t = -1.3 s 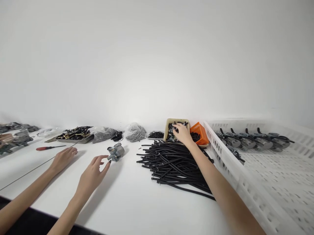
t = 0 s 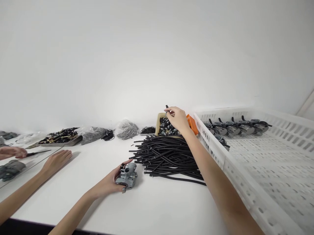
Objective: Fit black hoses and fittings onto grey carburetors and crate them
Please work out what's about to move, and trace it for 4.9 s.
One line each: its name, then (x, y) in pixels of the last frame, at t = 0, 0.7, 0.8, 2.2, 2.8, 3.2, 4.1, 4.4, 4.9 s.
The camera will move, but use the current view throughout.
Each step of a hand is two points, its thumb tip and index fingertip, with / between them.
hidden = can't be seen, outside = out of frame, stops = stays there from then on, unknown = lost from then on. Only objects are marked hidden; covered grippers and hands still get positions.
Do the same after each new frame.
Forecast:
grey metal carburetor: (127, 176) (152, 114) (151, 114) (142, 127) (145, 126) (146, 128) (144, 126) (147, 127) (147, 126)
metal cap with black elbow fitting: (167, 110) (163, 93) (163, 93) (150, 106) (152, 118) (153, 120) (155, 118) stops
left hand: (127, 185)/(133, 162) (165, 120)/(153, 110) (164, 120)/(152, 110) (152, 133)/(142, 126) (152, 132)/(143, 124) (154, 135)/(144, 126) (152, 133)/(146, 123) (153, 134)/(149, 123) (154, 133)/(146, 124)
right hand: (168, 113)/(163, 112) (162, 100)/(164, 88) (162, 100)/(165, 89) (145, 116)/(149, 112) (145, 110)/(143, 114) (157, 95)/(147, 104) (158, 95)/(144, 112) (156, 94)/(147, 104) (158, 95)/(155, 116)

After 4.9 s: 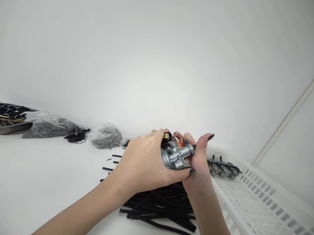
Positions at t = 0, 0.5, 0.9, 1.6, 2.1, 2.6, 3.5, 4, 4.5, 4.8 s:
grey metal carburetor: (174, 154) (175, 155) (175, 158) (172, 154) (172, 154) (172, 154) (180, 155) stops
metal cap with black elbow fitting: (194, 149) (192, 150) (197, 154) (198, 138) (197, 136) (197, 136) (203, 137) (206, 139) (206, 138) (203, 141)
left hand: (185, 168)/(169, 150) (185, 169)/(170, 151) (192, 177)/(174, 155) (191, 166)/(175, 149) (192, 168)/(175, 149) (191, 166)/(174, 150) (203, 172)/(182, 148) (207, 172)/(187, 149) (202, 174)/(182, 147) (197, 174)/(182, 147)
right hand: (214, 128)/(188, 146) (199, 131)/(189, 148) (211, 135)/(193, 152) (201, 141)/(189, 136) (199, 141)/(188, 129) (199, 143)/(189, 138) (208, 146)/(192, 142) (212, 144)/(198, 142) (211, 141)/(193, 142) (210, 143)/(193, 142)

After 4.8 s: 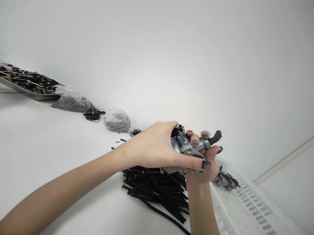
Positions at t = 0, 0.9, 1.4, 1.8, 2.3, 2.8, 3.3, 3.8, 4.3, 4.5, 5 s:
metal cap with black elbow fitting: (211, 140) (217, 138) (211, 136) (212, 138) (213, 138) (214, 136) (213, 138) (214, 139) (218, 139) (219, 137) (213, 134)
left hand: (198, 168)/(189, 143) (197, 169)/(186, 144) (205, 168)/(185, 144) (207, 165)/(186, 143) (206, 167)/(188, 144) (200, 166)/(187, 145) (201, 166)/(188, 143) (205, 165)/(182, 144) (206, 167)/(187, 143) (206, 167)/(188, 145) (204, 163)/(185, 143)
right hand: (218, 143)/(200, 140) (226, 145)/(207, 137) (219, 143)/(203, 131) (225, 144)/(202, 138) (217, 142)/(203, 136) (218, 141)/(203, 135) (217, 143)/(203, 136) (209, 141)/(197, 130) (221, 141)/(201, 138) (222, 140)/(201, 135) (219, 143)/(201, 134)

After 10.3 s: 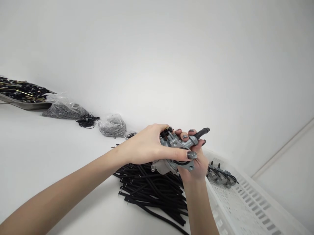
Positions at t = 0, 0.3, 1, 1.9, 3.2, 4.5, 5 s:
metal cap with black elbow fitting: (199, 134) (200, 135) (201, 135) (200, 148) (199, 134) (201, 133) (199, 136)
left hand: (190, 160)/(180, 143) (191, 160)/(181, 142) (188, 160)/(178, 144) (189, 165)/(177, 148) (189, 156)/(175, 139) (191, 158)/(181, 142) (190, 157)/(176, 143)
right hand: (202, 138)/(191, 136) (203, 138)/(191, 135) (202, 138)/(189, 136) (221, 127)/(198, 126) (196, 136)/(191, 132) (203, 135)/(188, 133) (209, 139)/(186, 131)

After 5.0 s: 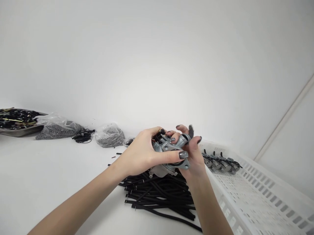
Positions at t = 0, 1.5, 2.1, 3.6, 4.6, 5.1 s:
right hand: (198, 136)/(177, 131) (190, 137)/(183, 135) (192, 138)/(183, 133) (190, 137)/(179, 133) stops

